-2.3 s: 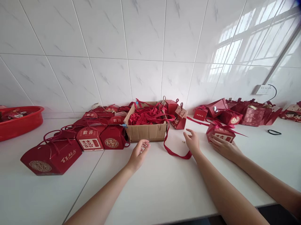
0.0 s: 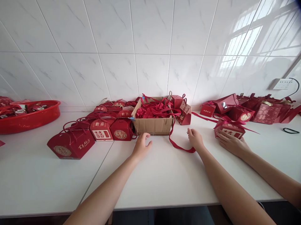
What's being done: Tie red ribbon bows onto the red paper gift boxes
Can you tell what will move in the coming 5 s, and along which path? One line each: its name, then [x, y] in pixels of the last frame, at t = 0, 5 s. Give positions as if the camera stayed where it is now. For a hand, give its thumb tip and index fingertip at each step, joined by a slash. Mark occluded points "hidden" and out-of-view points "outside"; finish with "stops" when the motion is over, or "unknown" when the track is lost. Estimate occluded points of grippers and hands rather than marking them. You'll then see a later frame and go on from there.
left hand: [150, 142]/[150, 137] [155, 144]/[155, 143]
right hand: [188, 129]/[186, 134] [185, 123]/[182, 128]

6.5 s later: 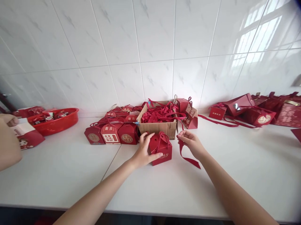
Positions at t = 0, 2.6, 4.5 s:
red gift box with gold emblem and cord handles: [160, 149] [171, 159] [171, 159]
long red ribbon: [184, 156] [178, 143] [196, 151]
left hand: [161, 155]/[154, 135] [155, 167]/[140, 135] [152, 141]/[153, 137]
right hand: [179, 135]/[180, 137] [180, 137]/[179, 138] [197, 124]/[190, 123]

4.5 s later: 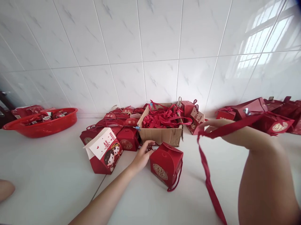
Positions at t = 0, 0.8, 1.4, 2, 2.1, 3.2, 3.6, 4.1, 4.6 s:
long red ribbon: [205, 164] [204, 185] stops
cardboard box of red ribbons: [161, 126] [161, 126] [161, 126] [160, 123] [160, 122] [157, 120] [156, 120] [157, 120] [161, 122]
red handle strap with flower-shaped end: hidden hidden hidden hidden hidden hidden hidden [169, 116] [178, 119]
red handle strap with flower-shaped end: hidden hidden [207, 105] [199, 137] [202, 143] hidden hidden [179, 135] [184, 134]
left hand: [155, 149]/[155, 144] [163, 158]/[160, 146] [156, 144]/[152, 131] [150, 145]/[149, 141] [151, 148]/[149, 144] [155, 158]/[155, 150] [156, 156]/[155, 151] [154, 157]/[154, 147] [149, 150]/[149, 140]
right hand: [208, 133]/[200, 130] [177, 118]/[173, 116] [207, 102]/[215, 97] [180, 116]/[185, 119] [175, 125]/[185, 124] [150, 137]/[149, 136] [150, 135]/[149, 137] [171, 106]/[172, 109] [176, 110]/[176, 110]

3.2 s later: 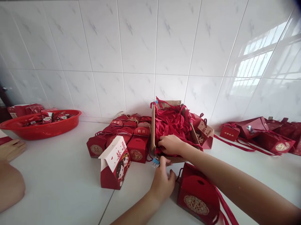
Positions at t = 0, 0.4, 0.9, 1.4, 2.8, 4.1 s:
cardboard box of red ribbons: [173, 131] [173, 131] [174, 131] [177, 133] [199, 134] [199, 134]
red handle strap with flower-shaped end: hidden hidden [193, 130] [197, 133] [177, 130] [244, 154]
red handle strap with flower-shaped end: hidden hidden [204, 150] [204, 148] [232, 131] hidden
left hand: [170, 172]/[171, 164] [172, 170]/[171, 164] [170, 171]/[170, 160] [165, 163]/[165, 152] [175, 123]/[167, 117] [230, 150]/[242, 159]
right hand: [163, 148]/[161, 147] [162, 146]/[161, 147] [196, 120]/[194, 122] [196, 123]/[193, 123] [268, 120]/[250, 129] [241, 155]/[257, 154]

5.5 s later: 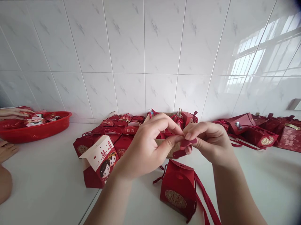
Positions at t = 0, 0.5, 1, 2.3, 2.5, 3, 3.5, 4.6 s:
red and white gift box with cartoon couple: [99, 162] [99, 162] [99, 162] [168, 133] [166, 135] [165, 137] [159, 143] [171, 140]
red handle strap with flower-shaped end: [184, 148] [181, 141] [199, 137] [175, 143] [177, 144] [175, 138] [177, 141] [185, 137]
left hand: [180, 136]/[182, 140] [178, 130]/[180, 137] [86, 139]/[82, 132] [158, 128]/[160, 119] [159, 131]/[163, 124] [166, 127]/[166, 121] [166, 127]/[152, 111] [171, 134]/[149, 117]
right hand: [189, 140]/[189, 141] [185, 134]/[184, 134] [201, 134]/[206, 131] [180, 134]/[174, 135] [184, 137]/[176, 136] [182, 135]/[176, 134] [183, 137]/[178, 135] [189, 138]/[185, 136]

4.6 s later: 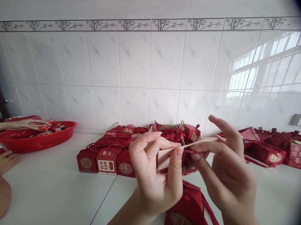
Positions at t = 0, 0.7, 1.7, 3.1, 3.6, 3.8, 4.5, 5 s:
red and white gift box with cartoon couple: [186, 160] [190, 165] [194, 146] [175, 157] [177, 157] [180, 158] [186, 161] [187, 164]
red handle strap with flower-shaped end: [193, 154] [195, 157] [203, 138] [162, 159] [162, 157] [166, 154] [172, 157] [178, 162]
small brass fastener: hidden hidden hidden hidden hidden hidden [183, 155] [187, 162]
left hand: [181, 152]/[165, 138] [192, 153]/[182, 139] [194, 155]/[186, 146] [149, 145]/[159, 131] [163, 150]/[177, 146] [165, 147]/[174, 138] [177, 152]/[186, 149] [183, 160]/[192, 158]
right hand: [196, 155]/[193, 153] [194, 147]/[206, 146] [208, 132]/[220, 134] [181, 168]/[183, 174] [180, 163]/[183, 167] [181, 163]/[185, 168] [188, 162]/[192, 166] [190, 167]/[198, 171]

